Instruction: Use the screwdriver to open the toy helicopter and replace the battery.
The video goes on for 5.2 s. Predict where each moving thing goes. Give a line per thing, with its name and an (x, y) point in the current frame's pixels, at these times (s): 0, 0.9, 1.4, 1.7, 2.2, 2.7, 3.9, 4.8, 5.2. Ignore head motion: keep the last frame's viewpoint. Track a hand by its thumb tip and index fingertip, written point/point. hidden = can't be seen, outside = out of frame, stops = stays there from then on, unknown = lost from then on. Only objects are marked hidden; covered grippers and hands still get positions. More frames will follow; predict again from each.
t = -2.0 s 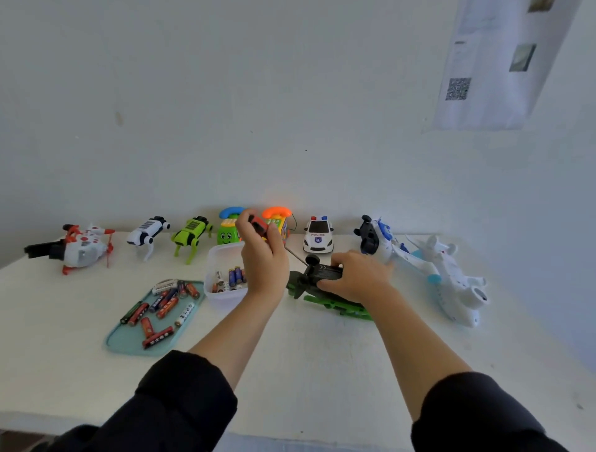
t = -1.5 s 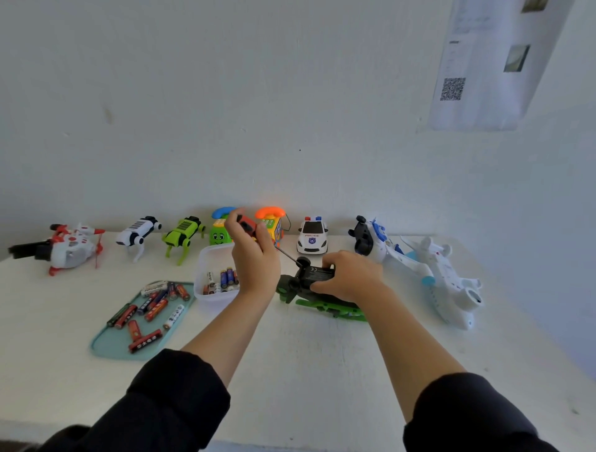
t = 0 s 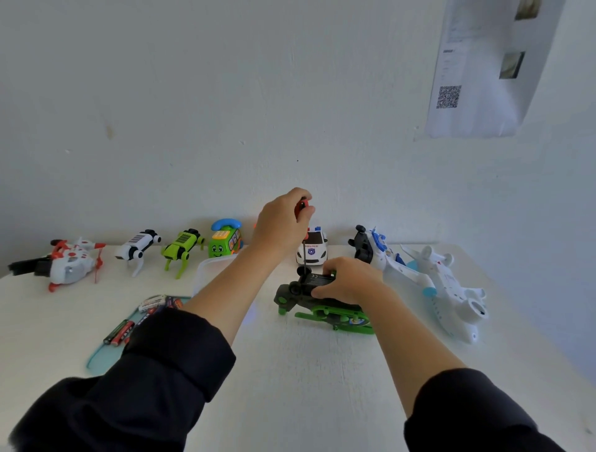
red-handled screwdriver: (304, 219) (304, 223) (304, 226) (305, 221) (304, 222) (306, 223) (304, 218) (289, 228) (288, 229)
left hand: (310, 202)/(309, 194) (331, 201)/(331, 209) (305, 205)/(315, 197) (321, 213)/(322, 200) (318, 212)/(321, 203) (320, 213)/(311, 208) (303, 214)/(313, 200) (287, 222)/(287, 214) (288, 223)/(287, 216)

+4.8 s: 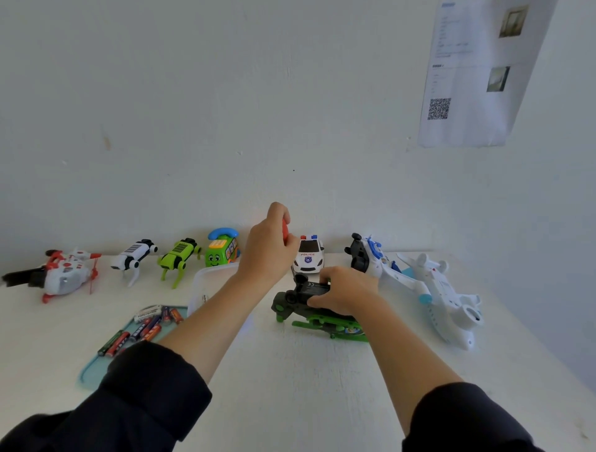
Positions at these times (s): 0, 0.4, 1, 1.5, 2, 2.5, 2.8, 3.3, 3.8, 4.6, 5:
green toy helicopter: (318, 309) (317, 309) (317, 309) (317, 308) (317, 307) (317, 306) (319, 304) (318, 306) (317, 306) (309, 297) (306, 297)
red-handled screwdriver: (286, 237) (285, 237) (262, 240) (264, 239) (250, 254) (275, 240) (284, 242) (289, 245) (270, 282) (227, 279) (262, 265)
left hand: (283, 231)/(284, 223) (284, 231)/(284, 225) (263, 238)/(259, 227) (264, 237)/(262, 227) (252, 252)/(245, 245) (273, 235)/(270, 220) (289, 235)/(285, 227) (290, 238)/(287, 236) (263, 276)/(256, 268) (260, 304)/(257, 290) (268, 283)/(260, 273)
right hand: (308, 297)/(320, 287) (308, 298)/(320, 288) (309, 297)/(320, 286) (311, 295)/(321, 286) (313, 284)/(316, 274) (313, 310)/(329, 290) (320, 305)/(333, 283) (319, 305)/(332, 282) (316, 306)/(330, 283) (309, 295)/(324, 280) (308, 297)/(326, 279)

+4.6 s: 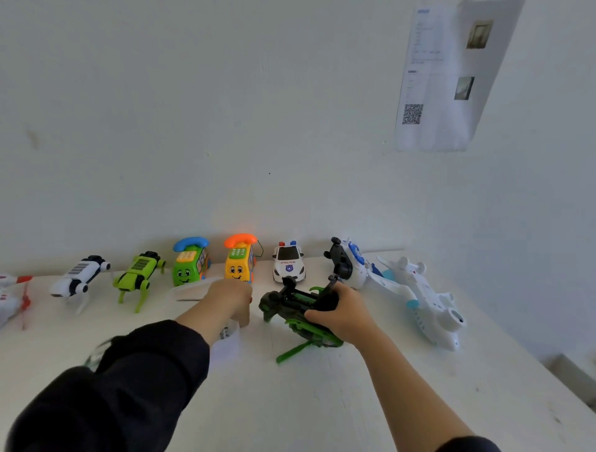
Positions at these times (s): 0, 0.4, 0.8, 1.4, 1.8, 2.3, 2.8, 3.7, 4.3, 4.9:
green toy helicopter: (303, 314) (299, 314) (297, 327) (299, 329) (301, 331) (303, 329) (304, 329) (299, 331) (292, 326) (294, 327)
red-handled screwdriver: (206, 299) (243, 280) (215, 249) (255, 274) (275, 283) (271, 276) (298, 279) (266, 302) (233, 246) (256, 272)
left hand: (245, 323)/(240, 307) (253, 300)/(243, 290) (223, 258)/(228, 259) (263, 266)/(258, 271) (286, 279)/(279, 285) (282, 266)/(277, 274) (308, 270)/(300, 273) (291, 302)/(281, 303) (242, 238)/(237, 239) (262, 268)/(256, 273)
right hand: (303, 312)/(317, 294) (303, 315)/(318, 293) (303, 337)/(320, 300) (299, 334)/(314, 296) (299, 337)/(314, 297) (303, 337)/(317, 296) (300, 339)/(312, 306) (299, 340)/(311, 300) (291, 331)/(308, 310) (289, 330)/(305, 310)

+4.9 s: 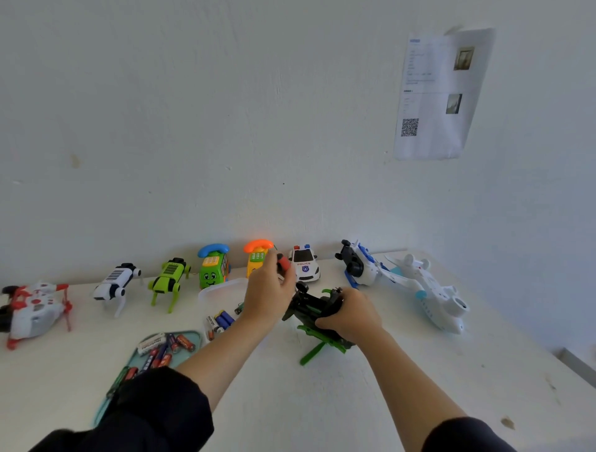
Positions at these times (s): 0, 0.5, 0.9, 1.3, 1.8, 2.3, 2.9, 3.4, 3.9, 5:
green toy helicopter: (318, 316) (316, 316) (320, 319) (325, 326) (315, 318) (307, 313) (309, 306) (307, 313) (314, 321) (321, 326)
red-handled screwdriver: (286, 267) (278, 281) (268, 246) (263, 287) (221, 293) (213, 317) (203, 344) (216, 347) stops
green battery: hidden hidden hidden hidden (283, 294) (253, 306) stops
left hand: (289, 264)/(284, 269) (271, 272)/(274, 277) (274, 247)/(275, 247) (307, 298)/(317, 300) (272, 291)/(271, 289) (208, 326)/(202, 329) (203, 328)/(205, 324) (159, 318)/(165, 321) (179, 366)/(182, 365) (310, 316)/(310, 318)
right hand: (314, 318)/(326, 301) (315, 319)/(327, 296) (328, 323)/(339, 297) (324, 328)/(332, 303) (314, 326)/(326, 307) (307, 314)/(322, 299) (305, 307)/(326, 298) (302, 320)/(325, 311) (304, 342)/(329, 326) (310, 337)/(327, 319)

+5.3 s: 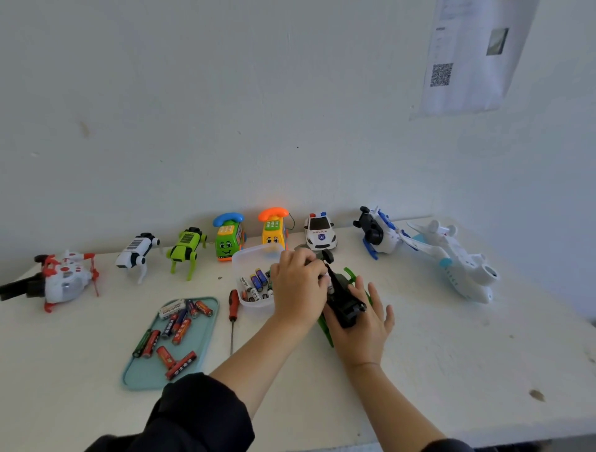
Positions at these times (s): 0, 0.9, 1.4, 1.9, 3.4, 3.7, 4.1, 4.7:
green toy helicopter: (339, 294) (339, 295) (323, 292) (327, 289) (330, 297) (322, 292) stops
white battery: (170, 306) (170, 306) (170, 306) (170, 306) (170, 306) (170, 306) (209, 293) (284, 270)
left hand: (324, 281)/(322, 276) (331, 291)/(324, 286) (168, 310)/(175, 298) (177, 296)/(175, 298) (320, 287)/(310, 281) (275, 276)/(283, 265) (166, 313)/(167, 310) (276, 258)/(277, 255)

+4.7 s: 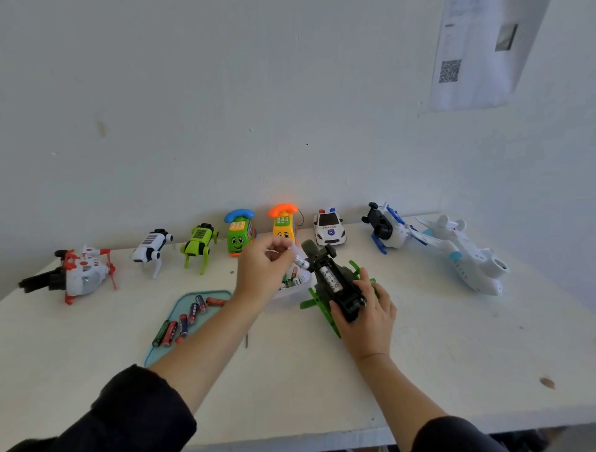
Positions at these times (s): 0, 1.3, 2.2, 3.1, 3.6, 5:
green toy helicopter: (336, 284) (337, 284) (341, 282) (347, 284) (361, 279) (366, 290)
red-handled screwdriver: (247, 339) (247, 339) (247, 339) (247, 339) (239, 290) (403, 201)
white battery: (300, 261) (335, 271) hidden hidden hidden hidden
left hand: (290, 250)/(292, 248) (348, 283)/(318, 244) (335, 260)/(327, 256) (246, 247)/(251, 256) (242, 283)/(233, 287) (331, 216)/(312, 185)
right hand: (333, 301)/(352, 280) (328, 307)/(351, 280) (345, 294)/(349, 273) (349, 270)/(338, 253) (361, 261)/(348, 251) (353, 276)/(356, 265)

